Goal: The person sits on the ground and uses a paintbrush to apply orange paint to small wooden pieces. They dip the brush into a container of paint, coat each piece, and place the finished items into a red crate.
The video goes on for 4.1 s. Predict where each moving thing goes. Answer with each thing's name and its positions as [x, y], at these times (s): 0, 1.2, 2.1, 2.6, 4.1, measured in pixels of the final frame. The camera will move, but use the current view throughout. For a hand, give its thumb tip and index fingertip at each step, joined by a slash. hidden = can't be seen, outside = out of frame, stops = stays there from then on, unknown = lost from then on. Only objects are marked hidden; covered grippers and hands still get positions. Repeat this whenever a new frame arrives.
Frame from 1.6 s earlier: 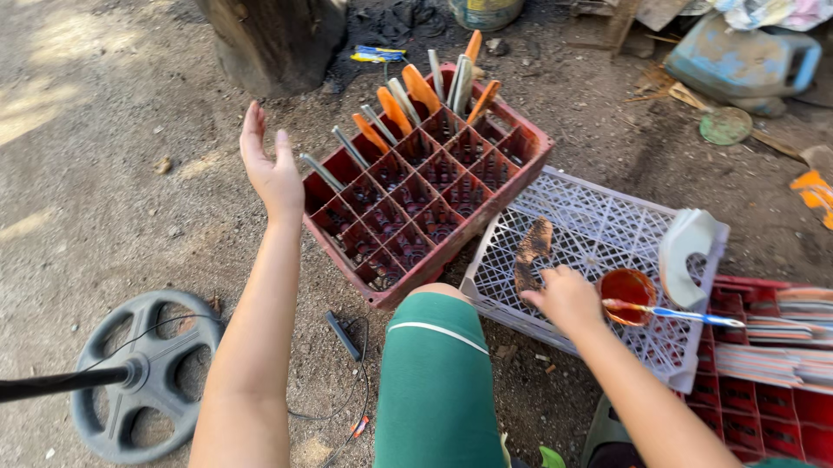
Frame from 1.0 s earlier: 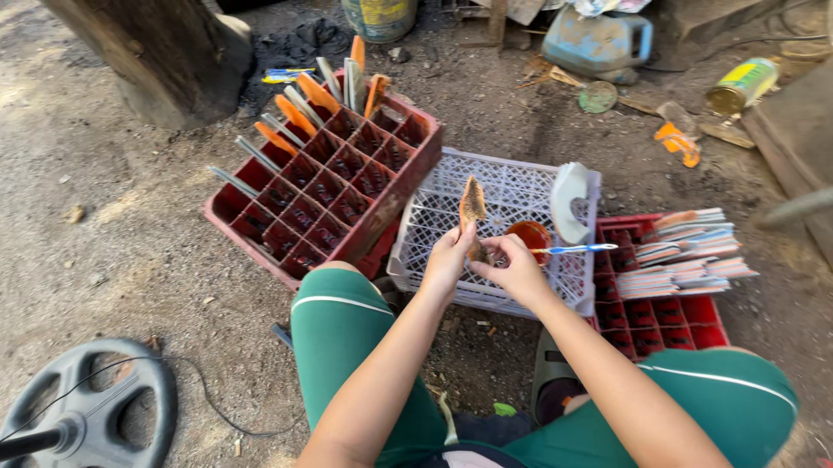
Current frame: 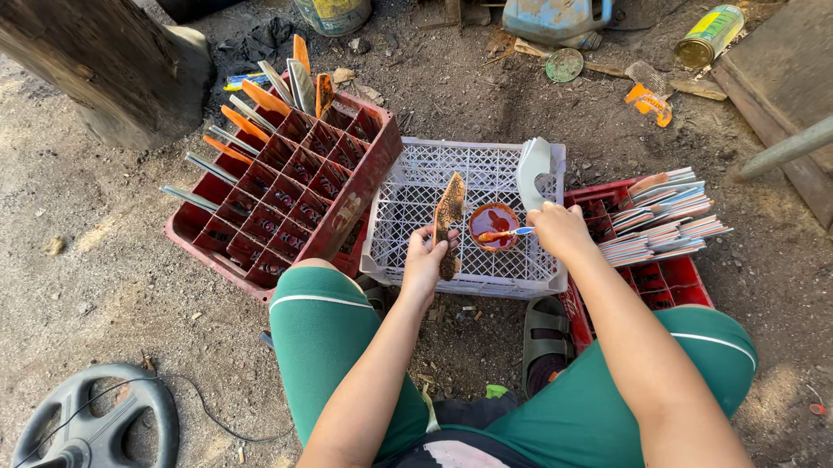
blue-handled paintbrush: [521, 231] [524, 231] [519, 242] [518, 240] [567, 236]
right hand: [537, 231]/[533, 229] [517, 237]/[527, 231] [522, 247]/[522, 243] [520, 247]/[528, 239] [577, 249]/[580, 239]

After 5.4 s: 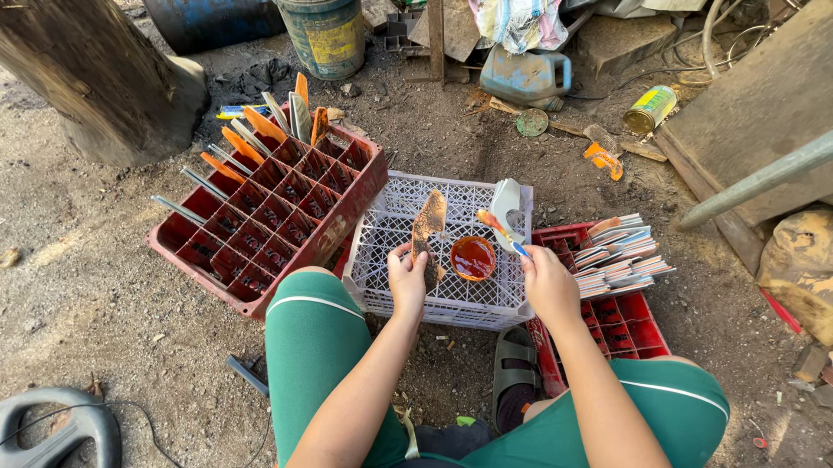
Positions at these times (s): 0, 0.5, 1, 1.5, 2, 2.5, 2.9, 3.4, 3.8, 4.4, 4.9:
curved wooden piece with orange paint: [424, 233] [452, 241] [460, 243] [456, 240] [456, 237] [455, 237] [454, 233] [452, 236] [451, 237] [453, 238] [445, 221]
blue-handled paintbrush: [510, 241] [486, 255] [512, 240] [501, 249] [499, 245] [520, 235] [522, 234] [469, 262] [494, 245] [493, 248] [524, 236]
left hand: [423, 253]/[411, 245] [445, 260]/[445, 244] [451, 263]/[449, 243] [444, 261]/[448, 245] [444, 259]/[449, 244] [441, 257]/[442, 246] [444, 256]/[442, 243] [445, 262]/[444, 244] [443, 261]/[444, 245] [446, 262]/[445, 246] [415, 217]/[432, 223]
right hand: [524, 261]/[526, 253] [497, 266]/[498, 256] [507, 253]/[510, 248] [512, 258]/[514, 252] [513, 255]/[518, 248] [520, 251]/[524, 242] [527, 246]/[523, 231] [482, 272]/[478, 258] [499, 263]/[495, 255] [501, 264]/[499, 254] [529, 242]/[522, 233]

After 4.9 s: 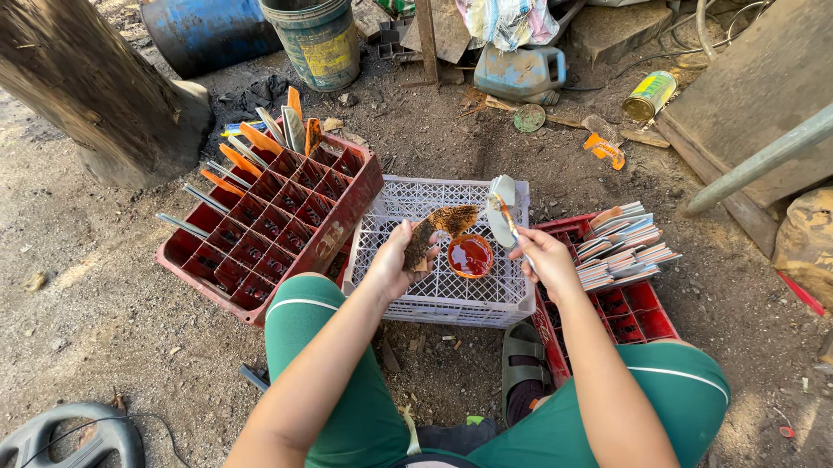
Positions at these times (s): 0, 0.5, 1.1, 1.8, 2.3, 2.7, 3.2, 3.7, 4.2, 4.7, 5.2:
curved wooden piece with orange paint: [433, 224] [444, 217] [446, 225] [458, 230] [459, 231] [458, 228] [439, 221] [449, 220] [460, 225] [439, 221] [448, 217]
blue-handled paintbrush: [515, 234] [545, 229] [479, 253] [506, 228] [480, 242] [508, 230] [461, 258] [480, 245] [512, 221] [468, 258] [488, 249]
left hand: [403, 222]/[421, 227] [442, 248]/[433, 225] [426, 253]/[434, 234] [433, 257]/[440, 238] [433, 258]/[444, 239] [434, 260]/[438, 233] [426, 242]/[419, 222] [429, 247]/[426, 226] [437, 259]/[433, 235] [428, 249]/[399, 201] [450, 243]/[420, 211]
right hand: [520, 239]/[513, 231] [553, 228]/[544, 220] [493, 254]/[496, 245] [497, 245]/[498, 237] [493, 250]/[494, 242] [506, 244]/[509, 236] [478, 272]/[478, 261] [486, 257]/[486, 248] [515, 232]/[516, 223] [478, 268]/[478, 257] [481, 258]/[469, 270]

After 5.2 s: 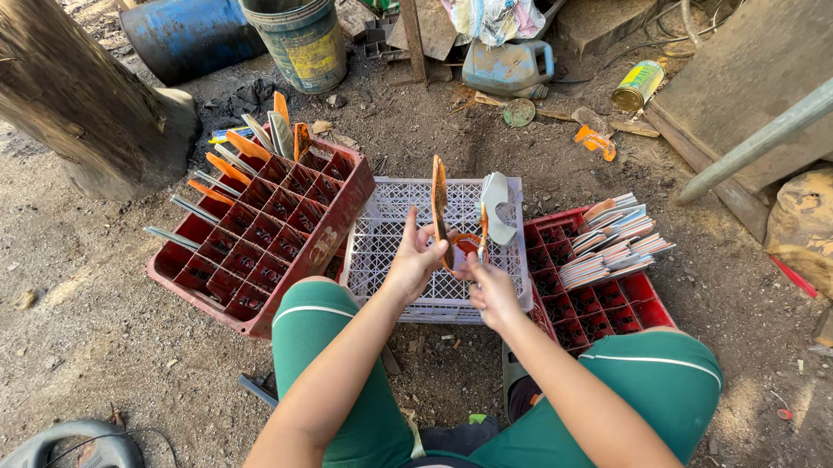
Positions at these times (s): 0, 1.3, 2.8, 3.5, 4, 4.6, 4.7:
curved wooden piece with orange paint: [440, 216] [478, 263] [446, 230] [450, 237] stops
blue-handled paintbrush: [482, 247] [516, 220] [479, 257] [477, 263] [509, 236] [500, 250] [504, 241]
left hand: [443, 242]/[411, 211] [442, 285]/[454, 252] [428, 268]/[427, 245] [430, 273]/[430, 250] stops
right hand: [475, 256]/[463, 268] [506, 243]/[504, 249] [491, 265]/[488, 255] [495, 263]/[492, 251] [511, 247]/[511, 239] [508, 260]/[509, 253] [508, 252]/[510, 245]

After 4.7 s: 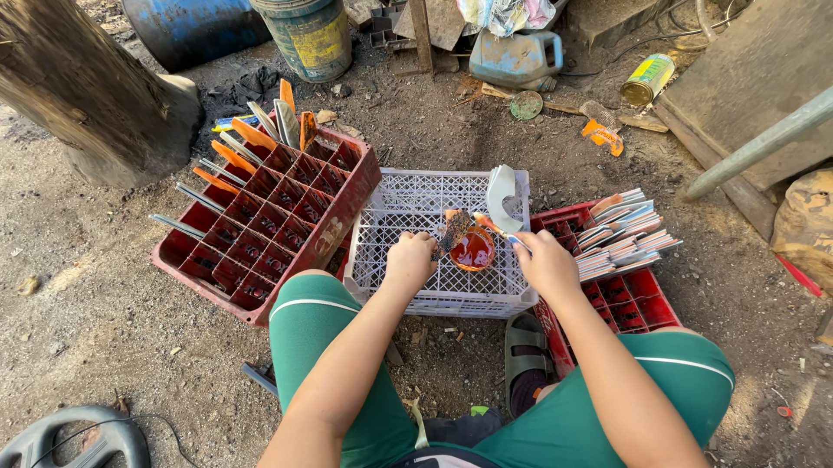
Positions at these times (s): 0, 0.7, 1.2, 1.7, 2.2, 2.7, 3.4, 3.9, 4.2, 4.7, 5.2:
curved wooden piece with orange paint: [453, 234] [456, 254] [458, 233] [455, 228] [461, 234] [456, 232] [444, 249] stops
blue-handled paintbrush: [509, 237] [497, 245] [519, 233] [496, 251] [514, 230] [513, 238] [489, 249] [488, 240] [489, 246] [489, 231] [491, 234]
left hand: [432, 266]/[432, 246] [434, 277]/[442, 252] [433, 268]/[435, 244] [434, 262]/[436, 237] [437, 266]/[440, 241] [440, 268]/[437, 241] [428, 247]/[453, 250] [426, 248]/[449, 251] [430, 246]/[454, 251] stops
right hand: [513, 247]/[515, 241] [506, 252]/[510, 246] [518, 244]/[522, 239] [507, 253]/[510, 245] [520, 240]/[525, 233] [521, 242]/[523, 239] [492, 249]/[493, 245] [493, 249]/[495, 244] [490, 255]/[490, 250] [496, 241]/[500, 238] [498, 238]/[502, 235]

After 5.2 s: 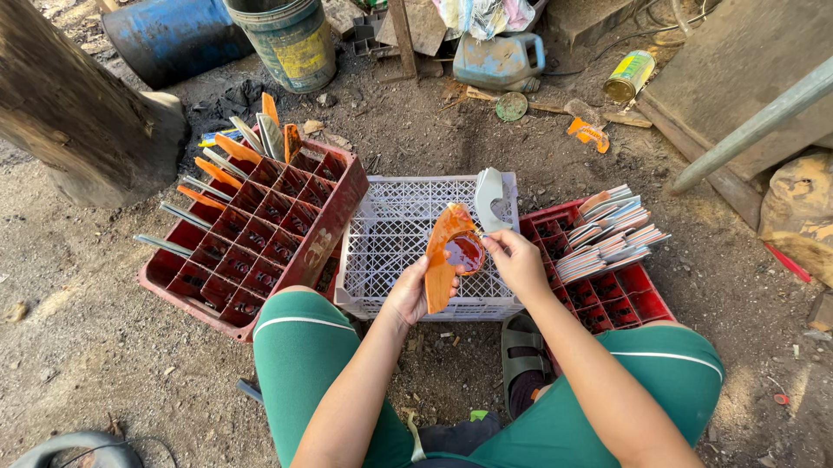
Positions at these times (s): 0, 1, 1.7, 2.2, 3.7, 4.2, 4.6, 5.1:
curved wooden piece with orange paint: [440, 252] [434, 251] [437, 252] [420, 241] [170, 226] [180, 218] stops
blue-handled paintbrush: [482, 234] [494, 232] [475, 250] [505, 250] [486, 254] [480, 251] [479, 248] [489, 244]
left hand: [424, 251]/[448, 254] [415, 249]/[441, 249] [417, 249]/[446, 248] [404, 243]/[432, 238] [159, 220]/[156, 180] [188, 228]/[172, 154] [160, 185]/[123, 162] [291, 152]/[272, 116]
right hand: [489, 238]/[493, 235] [504, 236]/[504, 229] [492, 246]/[493, 239] [510, 250]/[509, 241] [488, 243]/[492, 227] [478, 244]/[480, 228] [478, 241]/[480, 226] [520, 211]/[526, 204]

